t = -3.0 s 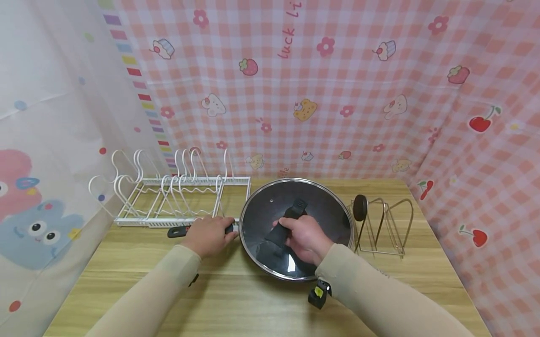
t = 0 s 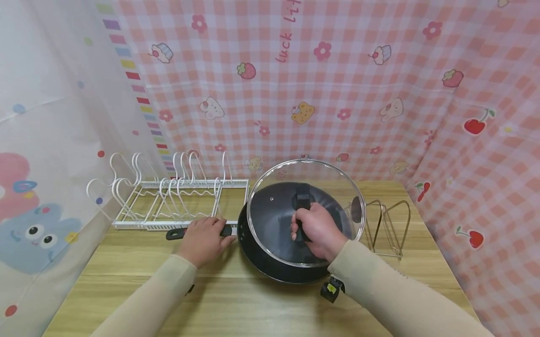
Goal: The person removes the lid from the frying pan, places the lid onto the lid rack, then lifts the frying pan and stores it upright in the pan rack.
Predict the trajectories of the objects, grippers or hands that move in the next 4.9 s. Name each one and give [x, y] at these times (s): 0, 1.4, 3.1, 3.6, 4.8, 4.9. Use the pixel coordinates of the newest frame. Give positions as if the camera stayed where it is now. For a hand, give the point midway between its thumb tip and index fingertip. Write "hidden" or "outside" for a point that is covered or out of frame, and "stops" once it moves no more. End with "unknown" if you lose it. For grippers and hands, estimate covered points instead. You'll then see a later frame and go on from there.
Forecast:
glass lid with black handle: [305, 213] [327, 197] [367, 188] [381, 187] [403, 187] [406, 187]
right hand: [291, 215] [311, 200] [350, 183] [361, 182] [380, 180] [381, 180]

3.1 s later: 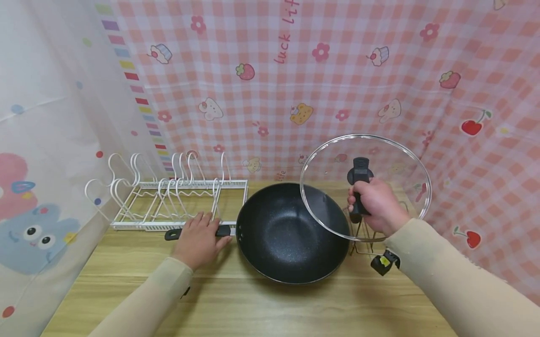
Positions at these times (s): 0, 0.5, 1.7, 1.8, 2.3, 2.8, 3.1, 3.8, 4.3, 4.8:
glass lid with black handle: [365, 188] [379, 188] [401, 188] [404, 188] [411, 187] [418, 187] [420, 187] [427, 186] [434, 184] [438, 184]
right hand: [349, 184] [359, 182] [378, 181] [379, 180] [386, 179] [391, 179] [393, 179] [397, 179] [400, 178] [404, 177]

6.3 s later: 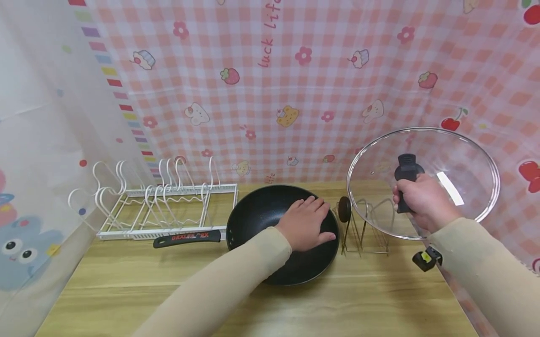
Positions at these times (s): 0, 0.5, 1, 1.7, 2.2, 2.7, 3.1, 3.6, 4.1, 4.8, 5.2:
glass lid with black handle: [423, 183] [421, 185] [422, 187] [422, 188] [419, 189] [416, 190] [414, 191] [413, 190] [411, 189] stops
left hand: [327, 217] [342, 211] [350, 211] stops
right hand: [387, 182] [386, 183] [388, 185] [387, 188] [385, 190] [383, 191] [382, 192] [381, 193] [379, 192] stops

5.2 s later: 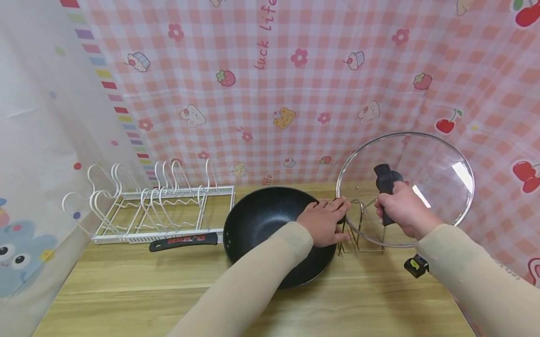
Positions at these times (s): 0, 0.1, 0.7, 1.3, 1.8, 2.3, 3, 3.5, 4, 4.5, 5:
glass lid with black handle: [405, 189] [404, 189] [402, 190] [401, 190] [400, 191] [398, 192] [394, 193] [391, 196] [388, 199] [384, 202] [380, 200]
right hand: [373, 193] [373, 193] [370, 194] [368, 194] [367, 196] [366, 196] [363, 200] [358, 205] [355, 210] [352, 215] [347, 211]

